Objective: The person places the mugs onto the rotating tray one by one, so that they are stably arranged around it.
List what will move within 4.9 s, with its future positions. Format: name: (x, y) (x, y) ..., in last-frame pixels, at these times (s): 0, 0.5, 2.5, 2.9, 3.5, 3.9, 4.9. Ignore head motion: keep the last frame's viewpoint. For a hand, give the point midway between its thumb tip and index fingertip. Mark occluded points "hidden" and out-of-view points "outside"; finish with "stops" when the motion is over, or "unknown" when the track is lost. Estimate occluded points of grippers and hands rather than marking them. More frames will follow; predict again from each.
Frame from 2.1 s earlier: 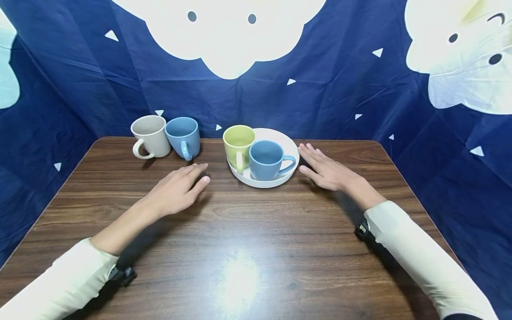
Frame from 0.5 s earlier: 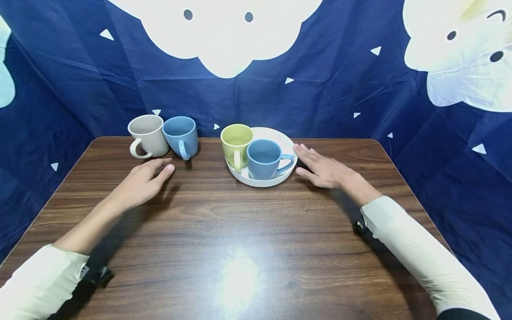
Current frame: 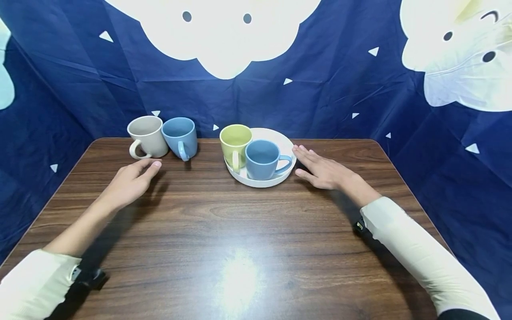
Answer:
left hand: (151, 160) (137, 156) (122, 147) (129, 146) (131, 148) stops

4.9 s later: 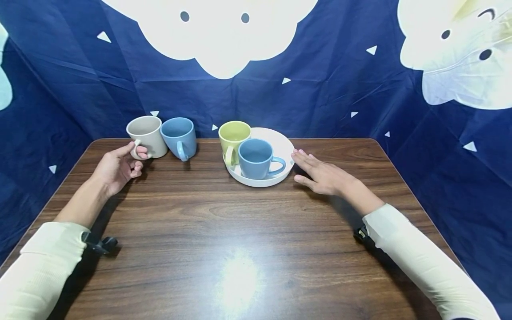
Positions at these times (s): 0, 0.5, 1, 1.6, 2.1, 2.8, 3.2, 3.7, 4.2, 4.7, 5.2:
light gray mug: (146, 137) (146, 137) (146, 137) (146, 137) (144, 138) (141, 140) (141, 142) (142, 145) (143, 148) (143, 153) (143, 158)
green mug: (234, 142) (235, 142) (235, 141) (235, 141) (235, 141) (235, 139) hidden hidden hidden (239, 134) (240, 133)
blue mug: (255, 159) (255, 159) (255, 158) (255, 158) (254, 158) (252, 158) hidden hidden hidden (244, 156) (243, 154)
left hand: (131, 146) (135, 145) (134, 145) (134, 147) (132, 148) (128, 150) (128, 153) (129, 158) (130, 162) (129, 169) (128, 176)

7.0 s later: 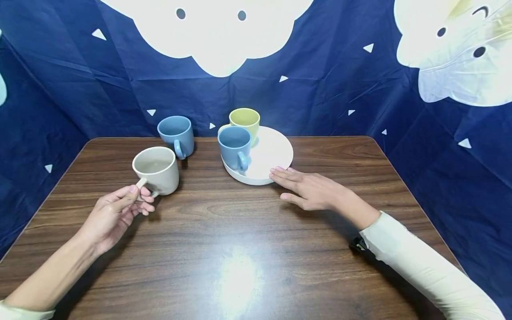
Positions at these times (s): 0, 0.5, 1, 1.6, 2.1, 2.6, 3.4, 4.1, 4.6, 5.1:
light gray mug: (156, 171) (164, 172) (171, 173) (178, 174) (183, 175) (188, 174) (191, 173) (196, 172) stops
green mug: (245, 127) (248, 127) (252, 126) (256, 125) (256, 125) (256, 126) (256, 126) (258, 126) (260, 126) (263, 126)
blue mug: (234, 147) (233, 145) (233, 142) (233, 140) (233, 139) (233, 139) (233, 139) (234, 137) stops
left hand: (135, 193) (142, 195) (149, 196) (157, 197) (162, 196) (166, 195) (170, 195) (174, 194) stops
right hand: (269, 187) (262, 189) (254, 191) (245, 190) (248, 185) (267, 176) unknown

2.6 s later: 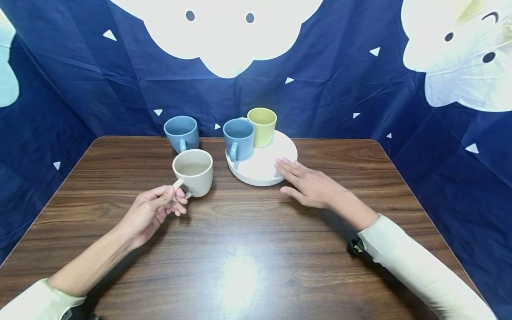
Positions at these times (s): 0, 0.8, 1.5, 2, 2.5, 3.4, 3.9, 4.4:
light gray mug: (194, 173) (197, 173) (202, 171) (202, 170) (204, 168) (206, 161) (207, 157) (209, 153)
green mug: (262, 127) (262, 127) (264, 127) (266, 127) (269, 128) (273, 129) stops
blue mug: (239, 140) (239, 140) (240, 138) (240, 137) (242, 135) (244, 132) stops
left hand: (172, 194) (176, 194) (180, 193) (180, 191) (181, 190) (186, 182) (187, 176) (190, 173)

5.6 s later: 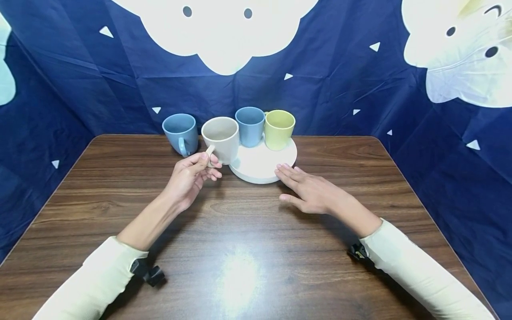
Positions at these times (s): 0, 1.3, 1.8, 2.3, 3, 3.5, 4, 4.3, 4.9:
light gray mug: (221, 140) (235, 138) stops
left hand: (205, 157) (222, 154) (228, 155) (231, 157) (230, 157) (225, 158) (212, 159) (206, 158) (197, 155)

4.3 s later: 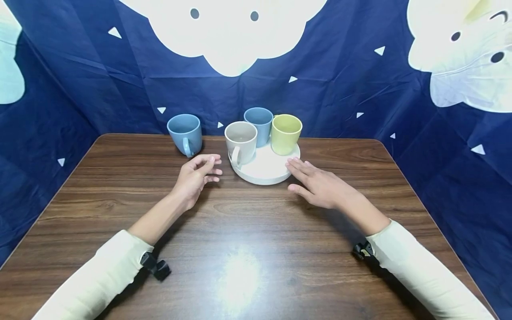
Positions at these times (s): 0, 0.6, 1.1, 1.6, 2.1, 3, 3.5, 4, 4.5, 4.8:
left hand: (210, 158) (202, 155) (192, 152) (184, 153) (178, 153) (184, 149) (187, 145) (186, 142) (183, 146) (183, 145)

